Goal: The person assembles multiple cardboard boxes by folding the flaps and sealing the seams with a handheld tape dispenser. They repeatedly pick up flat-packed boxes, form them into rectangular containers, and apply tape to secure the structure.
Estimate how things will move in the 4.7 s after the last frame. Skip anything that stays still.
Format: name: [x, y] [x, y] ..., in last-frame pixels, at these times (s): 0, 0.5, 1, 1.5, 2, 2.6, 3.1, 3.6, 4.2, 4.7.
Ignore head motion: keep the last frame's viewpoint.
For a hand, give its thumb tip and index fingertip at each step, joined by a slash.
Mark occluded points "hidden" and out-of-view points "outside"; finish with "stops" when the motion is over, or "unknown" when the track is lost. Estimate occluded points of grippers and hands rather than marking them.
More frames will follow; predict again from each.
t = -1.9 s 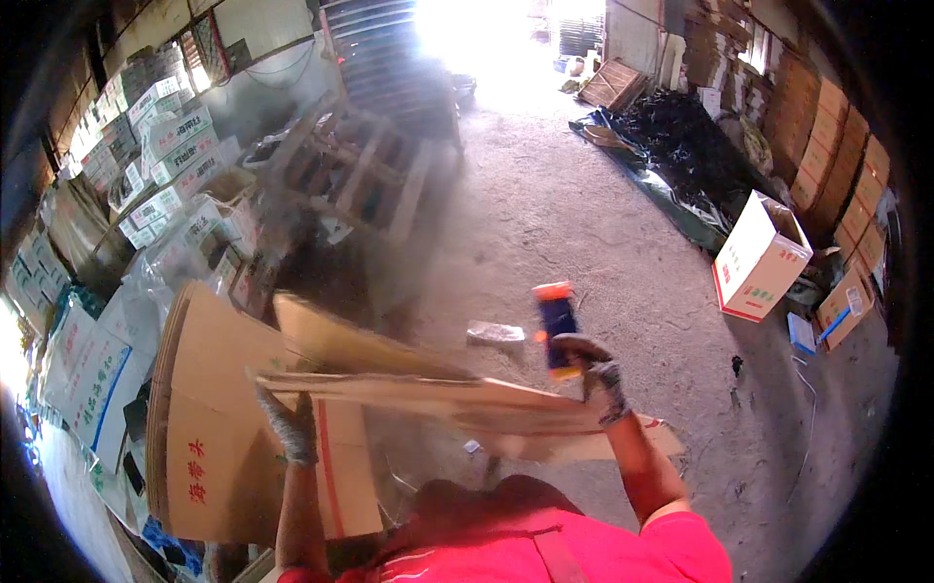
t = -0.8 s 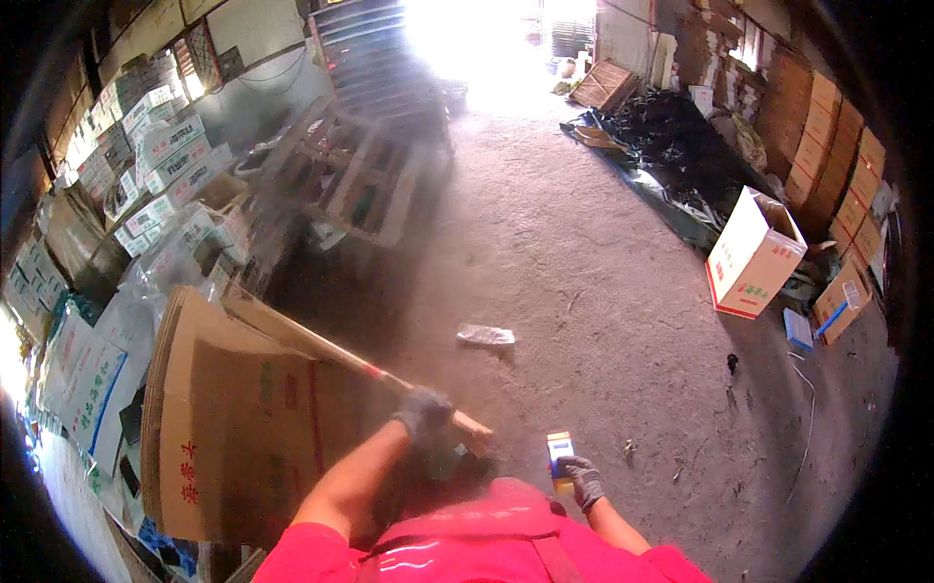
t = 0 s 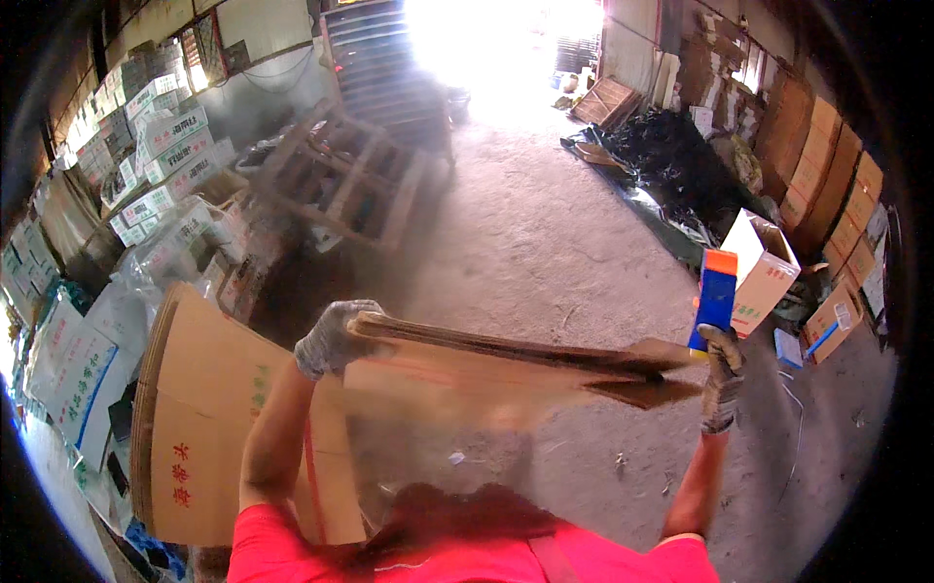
blue and orange tape dispenser: [714, 300] [516, 388] [456, 361] [492, 374] [558, 337] [594, 353] [589, 345] [591, 310] [482, 242] [468, 321]
brown printed cardboard box: [511, 376] [458, 415] [445, 403] [445, 381] [476, 390] [431, 384] [430, 368] [421, 364] [419, 354] [425, 342]
left hand: [390, 356]/[387, 328] [344, 328]/[340, 300] [404, 375]/[371, 347] [433, 361]/[389, 330] [408, 371]/[407, 367] [297, 384]/[304, 359] [321, 380]/[328, 343] [309, 367]/[314, 341] [337, 415]/[356, 397] [396, 394]/[407, 379]
right hand: [714, 344]/[706, 334] [534, 424]/[525, 412] [460, 400]/[462, 397] [464, 418]/[472, 413] [542, 360]/[551, 350] [580, 304]/[586, 315] [612, 360]/[610, 359] [610, 311]/[593, 299] [501, 225]/[496, 221] [494, 314]/[482, 310]

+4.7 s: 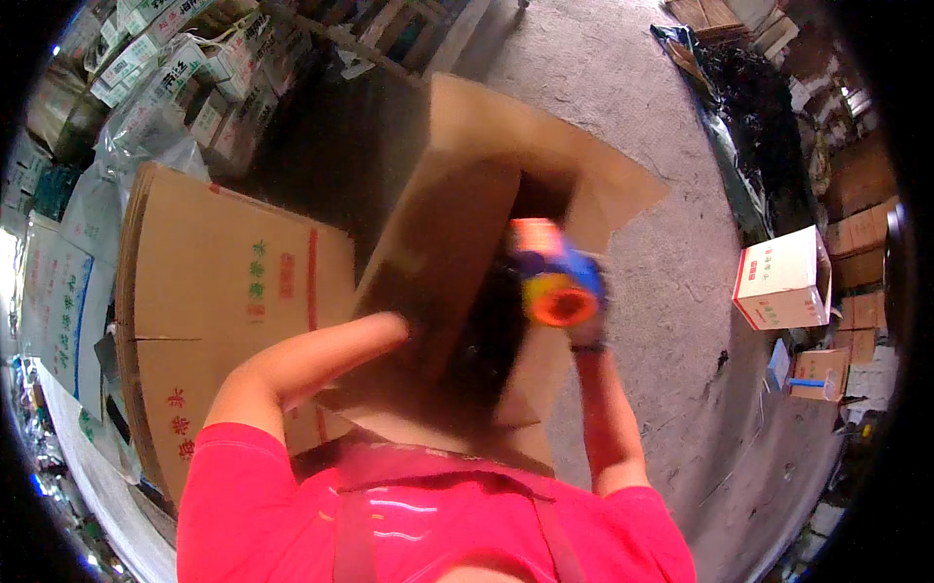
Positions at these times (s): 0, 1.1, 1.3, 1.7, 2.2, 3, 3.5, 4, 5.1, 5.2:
blue and orange tape dispenser: [553, 274] [632, 85] [620, 148] [563, 264] [577, 260] [550, 293] [525, 287] [472, 257] [473, 264] [508, 278]
left hand: [436, 339]/[450, 312] [446, 278]/[443, 233] [450, 277]/[438, 233] [430, 241]/[401, 209] [390, 229]/[381, 207] [494, 275]/[498, 262] [490, 267]/[491, 264] [351, 199]/[344, 207] [413, 203]/[393, 204] [406, 204]/[386, 204]
right hand: [591, 280]/[575, 264] [679, 78]/[656, 68] [649, 140]/[638, 138] [593, 266]/[586, 258] [618, 258]/[593, 254] [579, 291]/[570, 286] [549, 292]/[544, 284] [490, 261]/[494, 260] [499, 265]/[494, 250] [530, 279]/[523, 261]

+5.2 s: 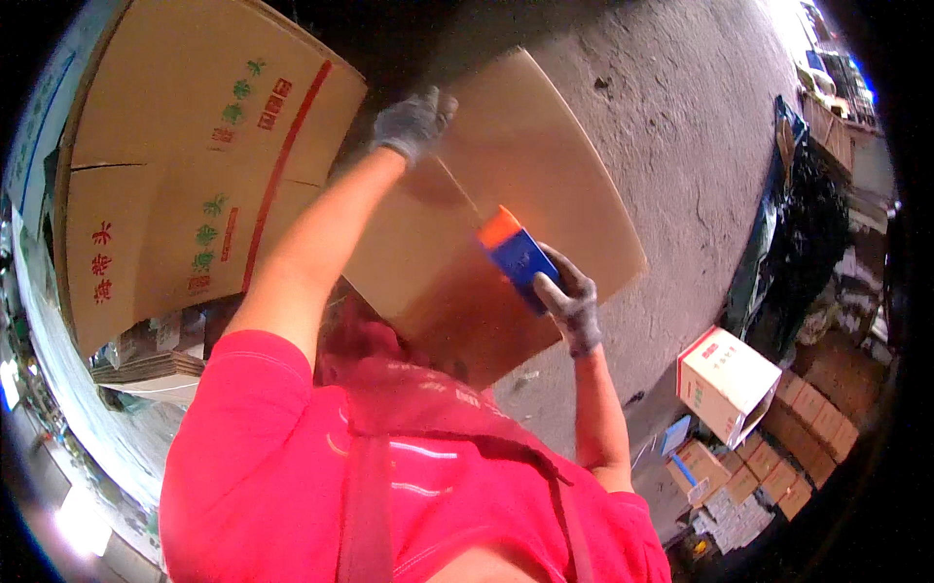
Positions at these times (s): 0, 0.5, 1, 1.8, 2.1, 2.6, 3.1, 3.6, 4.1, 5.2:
blue and orange tape dispenser: [517, 257] [567, 345] [560, 349] hidden hidden hidden [544, 323] [540, 341] [553, 337] [489, 406]
brown printed cardboard box: [482, 222] [488, 221] [483, 225] [488, 214] [500, 221] [498, 222] [493, 201] [505, 210] [498, 215] [650, 247]
left hand: [451, 100]/[426, 85] [500, 161]/[513, 125] [570, 270]/[586, 235] [553, 329]/[575, 312] [545, 330]/[572, 317] [550, 327]/[577, 312] [541, 286]/[569, 276] [475, 111]/[459, 70] [459, 101]/[438, 100] [503, 258]/[514, 258]
right hand: [539, 276]/[542, 247] [583, 350]/[585, 337] [577, 361]/[577, 344] [534, 326]/[534, 327] [528, 326]/[525, 326] [522, 309]/[522, 299] [521, 307]/[532, 315] [547, 309]/[549, 318] [547, 316]/[561, 316] [494, 386]/[490, 385]

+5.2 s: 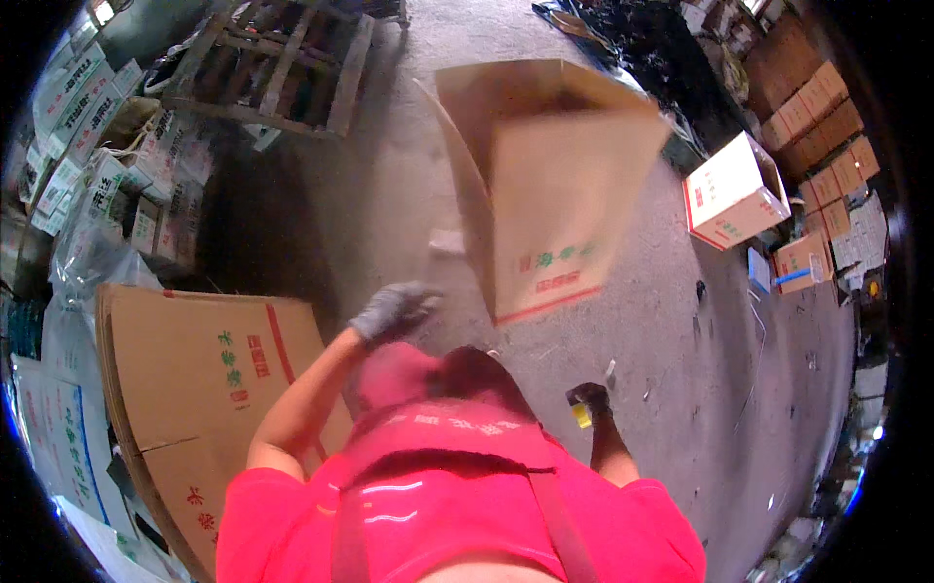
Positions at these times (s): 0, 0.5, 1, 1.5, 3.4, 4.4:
blue and orange tape dispenser: [582, 411] [556, 423] [545, 388] hidden [602, 498] [613, 483]
brown printed cardboard box: [212, 408] [212, 408] [204, 433] [235, 449] [450, 538] [564, 542]
left hand: [434, 306]/[443, 301] [206, 347]/[186, 324] [161, 445]/[138, 442] [175, 436]/[161, 433] [403, 559]/[400, 553] [607, 525]/[604, 521]
right hand: [569, 396]/[567, 398] [542, 419]/[545, 407] [540, 387]/[539, 380] [557, 403]/[554, 398] [611, 482]/[612, 471] [615, 482]/[614, 472]

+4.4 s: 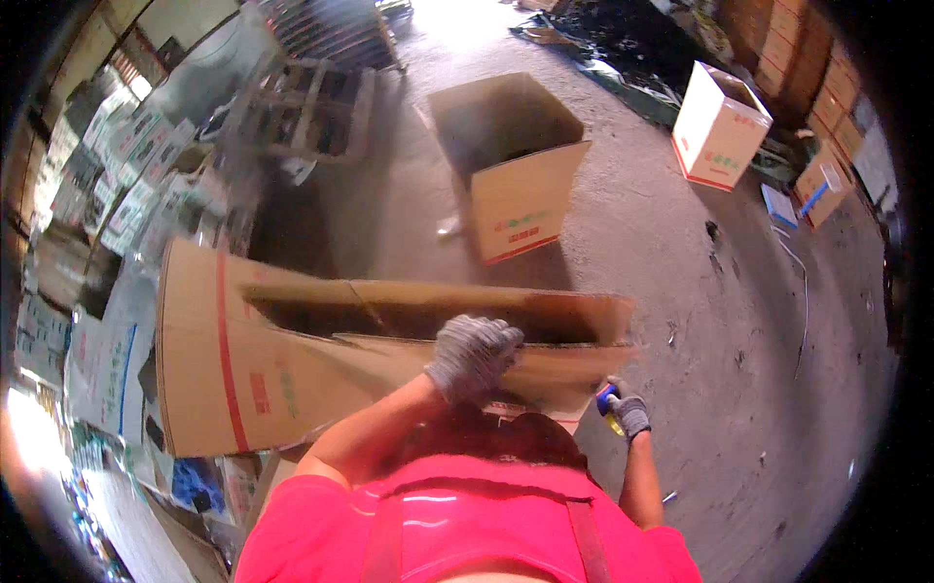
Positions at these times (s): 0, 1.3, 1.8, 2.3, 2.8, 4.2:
blue and orange tape dispenser: [609, 402] [716, 421] [690, 428] [691, 445] [718, 347] [469, 333]
brown printed cardboard box: [445, 350] [564, 391] [556, 388] [518, 328] [470, 285] [380, 285]
left hand: [513, 351]/[506, 343] [369, 347]/[371, 332] [573, 427]/[588, 403] [444, 313]/[458, 303] [457, 270]/[455, 246] [382, 257]/[351, 239]
right hand: [610, 399]/[608, 389] [730, 407]/[737, 388] [699, 407]/[710, 389] [714, 436]/[718, 424] [742, 357]/[743, 343] [457, 356]/[459, 354]

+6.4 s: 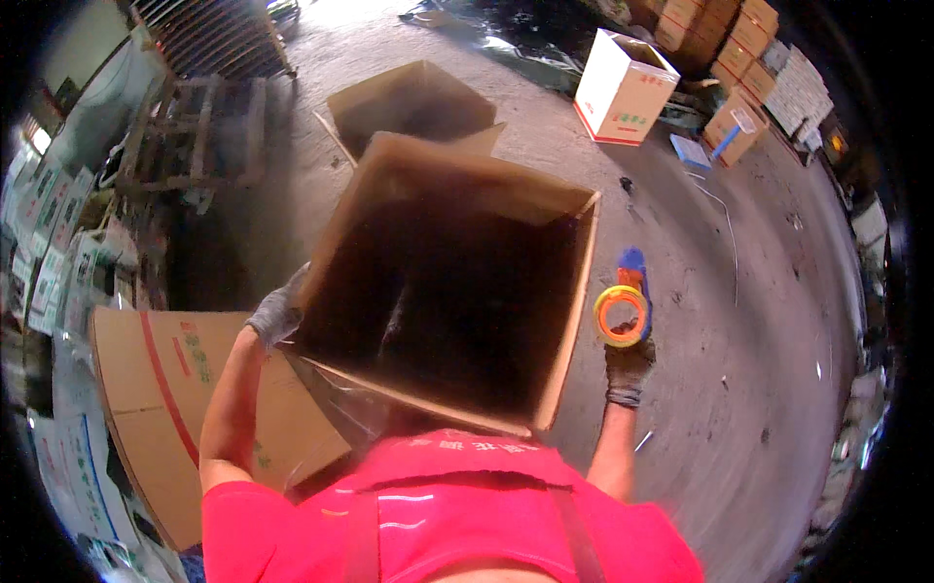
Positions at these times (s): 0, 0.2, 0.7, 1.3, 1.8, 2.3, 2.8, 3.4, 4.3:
blue and orange tape dispenser: [625, 302] [586, 282] [539, 275] [449, 287] [528, 195] [544, 268] [524, 269] [530, 300] [531, 304]
brown printed cardboard box: [445, 284] [452, 288] [459, 277] [462, 274] [453, 254] [462, 290] [452, 286] [452, 290] [445, 286]
left hand: [302, 311]/[313, 267] [327, 310]/[343, 282] [386, 329]/[386, 300] [400, 332]/[405, 315] [409, 247]/[409, 220] [384, 245]/[376, 234] [392, 250]/[385, 241] [413, 251]/[405, 228] [490, 272]/[497, 287]
right hand: [616, 329]/[630, 313] [602, 302]/[595, 297] [563, 267]/[548, 260] [453, 278]/[444, 277] [556, 185]/[548, 178] [565, 263]/[569, 252] [560, 252]/[542, 259] [554, 292]/[546, 297] [556, 299]/[551, 302]

